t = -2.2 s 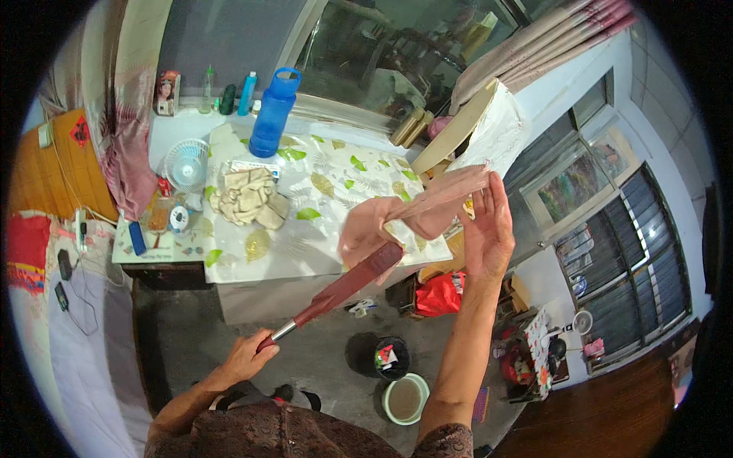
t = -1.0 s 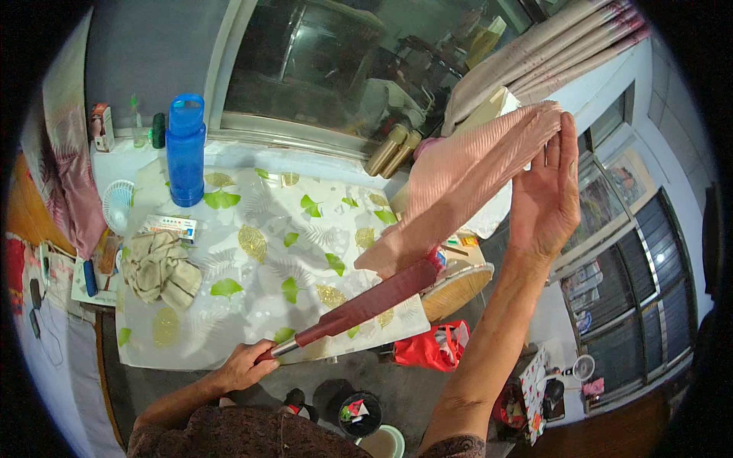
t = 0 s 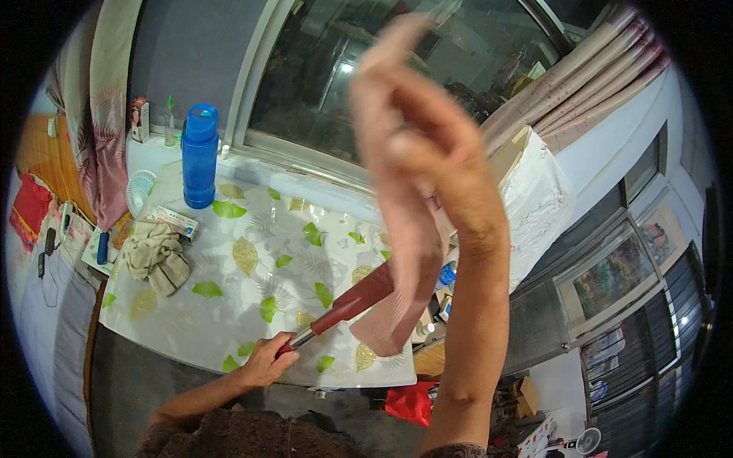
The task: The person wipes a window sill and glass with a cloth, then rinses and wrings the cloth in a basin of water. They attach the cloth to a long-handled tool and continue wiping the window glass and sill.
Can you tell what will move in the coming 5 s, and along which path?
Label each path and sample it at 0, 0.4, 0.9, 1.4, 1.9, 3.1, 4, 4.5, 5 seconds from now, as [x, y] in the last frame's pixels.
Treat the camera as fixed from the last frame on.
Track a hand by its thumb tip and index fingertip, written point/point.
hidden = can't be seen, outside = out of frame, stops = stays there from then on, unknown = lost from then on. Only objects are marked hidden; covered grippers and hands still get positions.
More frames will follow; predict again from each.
pink cloth: [403, 206] [380, 197] [332, 53] [314, 65] [338, 23] [342, 9] [386, 108] [356, 156] [346, 163]
red long-handled brush: [347, 306] [324, 252] [311, 69] [304, 91] [324, 45] [337, 29] [346, 119] [317, 165] [312, 172]
left hand: [295, 357]/[293, 340] [281, 300]/[285, 275] [283, 110]/[284, 95] [288, 124]/[289, 104] [305, 85]/[306, 65] [320, 63]/[319, 44] [334, 134]/[345, 117] [311, 174]/[322, 158] [296, 183]/[304, 167]
right hand: [408, 138]/[413, 73] [449, 228]/[450, 218] [362, 320]/[369, 310] stops

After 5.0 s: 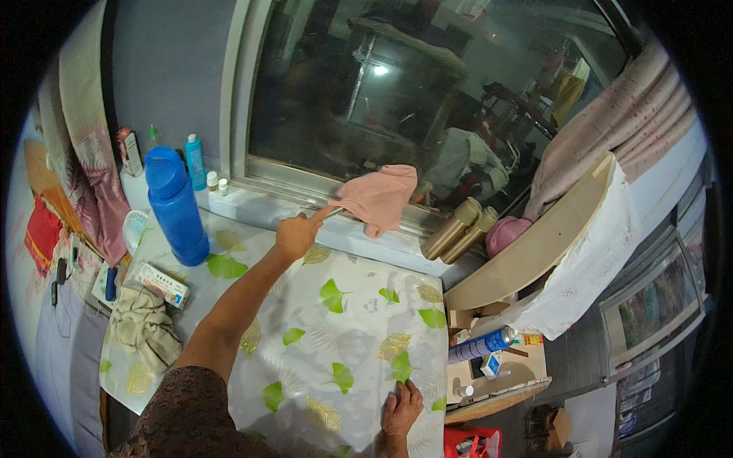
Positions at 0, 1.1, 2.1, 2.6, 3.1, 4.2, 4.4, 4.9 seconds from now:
pink cloth: [379, 197] [376, 208] [323, 34] outside outside [384, 114] [375, 109] [385, 117]
red long-handled brush: [334, 210] [329, 216] [301, 92] [367, 38] outside [344, 82] [340, 80] [354, 90]
left hand: [315, 223]/[325, 204] [319, 228]/[333, 212] [293, 116]/[291, 87] [358, 60]/[358, 35] outside [306, 114]/[313, 97] [310, 101]/[316, 84] [347, 140]/[350, 123]
right hand: [390, 395]/[401, 384] [392, 396]/[403, 385] [390, 382]/[398, 373] [393, 389]/[399, 379] [393, 393]/[401, 381] [380, 385]/[390, 375] [376, 384]/[385, 374] [388, 389]/[398, 379]

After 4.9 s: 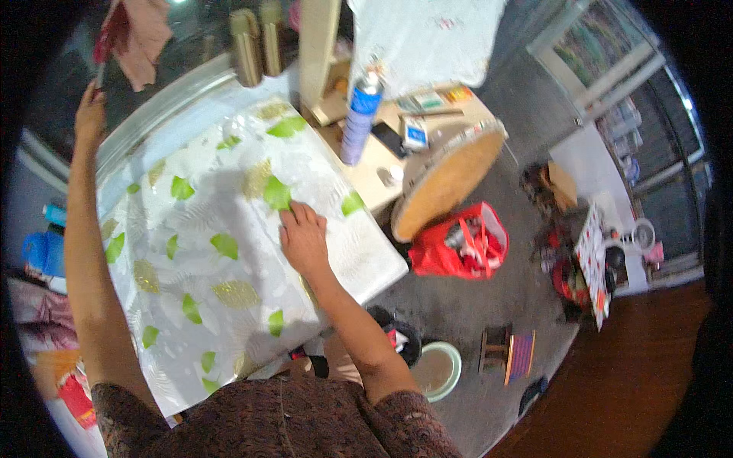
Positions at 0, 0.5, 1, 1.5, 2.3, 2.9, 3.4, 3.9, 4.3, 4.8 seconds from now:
pink cloth: [140, 37] [151, 22] [167, 3] hidden [214, 19] [132, 72] [143, 79] [267, 132] [274, 145] [275, 145]
red long-handled brush: [103, 52] [127, 43] [153, 26] outside [194, 48] [147, 103] [174, 122] [299, 163] [295, 177] [299, 179]
gold thermos with handle: [245, 48] [245, 48] [245, 48] [245, 48] [245, 48] [245, 48] [245, 48] [245, 48] [261, 43] [239, 46]
left hand: [125, 78]/[122, 66] [134, 84]/[125, 73] [166, 67]/[154, 61] [163, 6]/outside [191, 96]/[181, 84] [171, 137]/[159, 135] [215, 161]/[199, 157] [304, 161]/[292, 157] [263, 39]/[235, 8] [247, 41]/[209, 23]
right hand: [300, 224]/[302, 208] [311, 215]/[308, 198] [325, 164]/[319, 148] [307, 177]/[298, 159] [310, 177]/[300, 158] [311, 175]/[301, 157] [308, 173]/[299, 149] [287, 172]/[280, 156] [286, 191]/[278, 172] [292, 192]/[284, 176]

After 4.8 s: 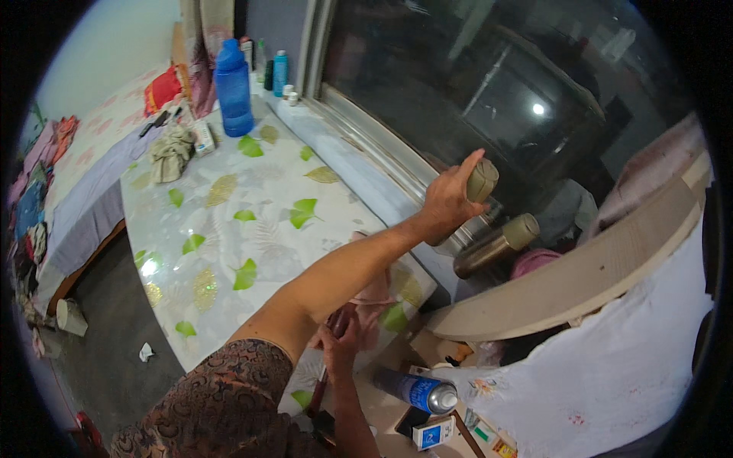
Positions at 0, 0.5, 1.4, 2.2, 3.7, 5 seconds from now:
pink cloth: [370, 289] [356, 278] [363, 277] [353, 279] [454, 135] outside
red long-handled brush: [338, 326] [338, 321] [332, 333] [335, 321] [404, 208] [388, 16]
gold thermos with handle: [464, 200] [256, 135] [250, 136] stops
gold thermos: [496, 245] [496, 245] [496, 245] [376, 174] [222, 169] [222, 169]
left hand: [474, 206]/[475, 147] [268, 123]/[242, 85] [492, 247]/[501, 185] [391, 200]/[383, 121] [365, 285]/[369, 239] [394, 67]/[385, 51]
right hand: [319, 323]/[341, 308] [319, 323]/[337, 310] [315, 323]/[342, 308] [319, 323]/[341, 308] [389, 242]/[421, 209] [336, 333]/[353, 315]

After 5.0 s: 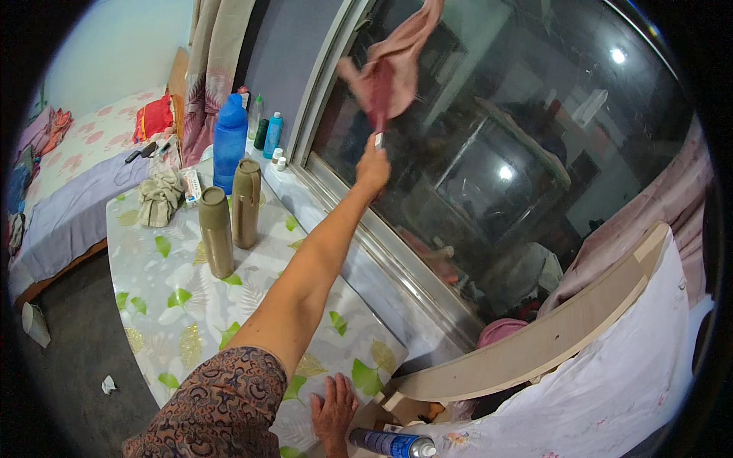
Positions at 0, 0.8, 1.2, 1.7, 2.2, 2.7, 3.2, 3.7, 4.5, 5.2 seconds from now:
pink cloth: [395, 63] [379, 76] [512, 142] [382, 86] [330, 125] [448, 154] [398, 193] [470, 171] [556, 209] [563, 225]
red long-handled brush: [380, 97] [390, 81] [493, 185] [370, 114] [332, 134] [437, 179] [403, 226] [444, 165] [530, 191] [560, 198]
left hand: [379, 150]/[372, 131] [392, 122]/[382, 100] [443, 227]/[454, 197] [362, 147]/[359, 123] [332, 166]/[329, 146] [390, 219]/[397, 192] [364, 269]/[366, 242] [399, 204]/[405, 187] [485, 222]/[495, 202] [512, 216]/[513, 203]

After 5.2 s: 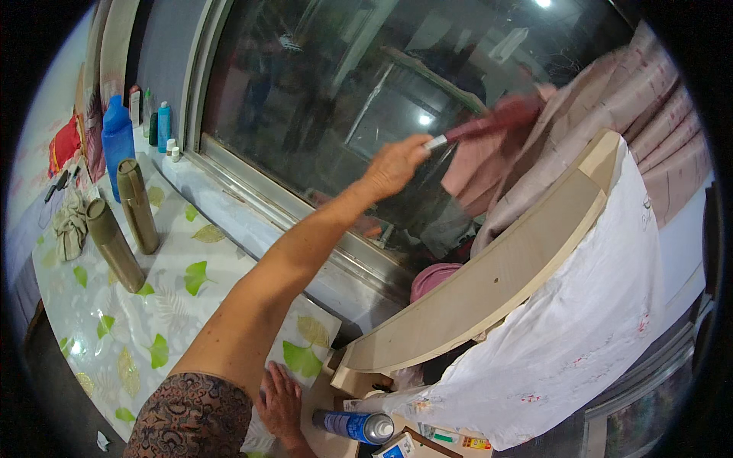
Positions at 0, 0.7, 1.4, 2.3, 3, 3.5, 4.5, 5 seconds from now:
pink cloth: [487, 155] [473, 38] [506, 127] [524, 120] outside outside [597, 34] [578, 27]
red long-handled brush: [479, 126] [436, 94] [494, 139] [503, 144] [391, 14] [536, 105] [572, 15] [600, 47]
left hand: [423, 153]/[424, 139] [426, 101]/[424, 91] [464, 159]/[464, 140] [475, 167]/[475, 146] [397, 20]/[388, 18] [521, 145]/[523, 107] [544, 44]/[558, 28] [586, 84]/[589, 64]
right hand: [255, 390]/[264, 368] [253, 388]/[263, 367] [311, 436]/[315, 411] [624, 196]/[631, 172] [610, 206]/[628, 179] [606, 205]/[625, 177] stops

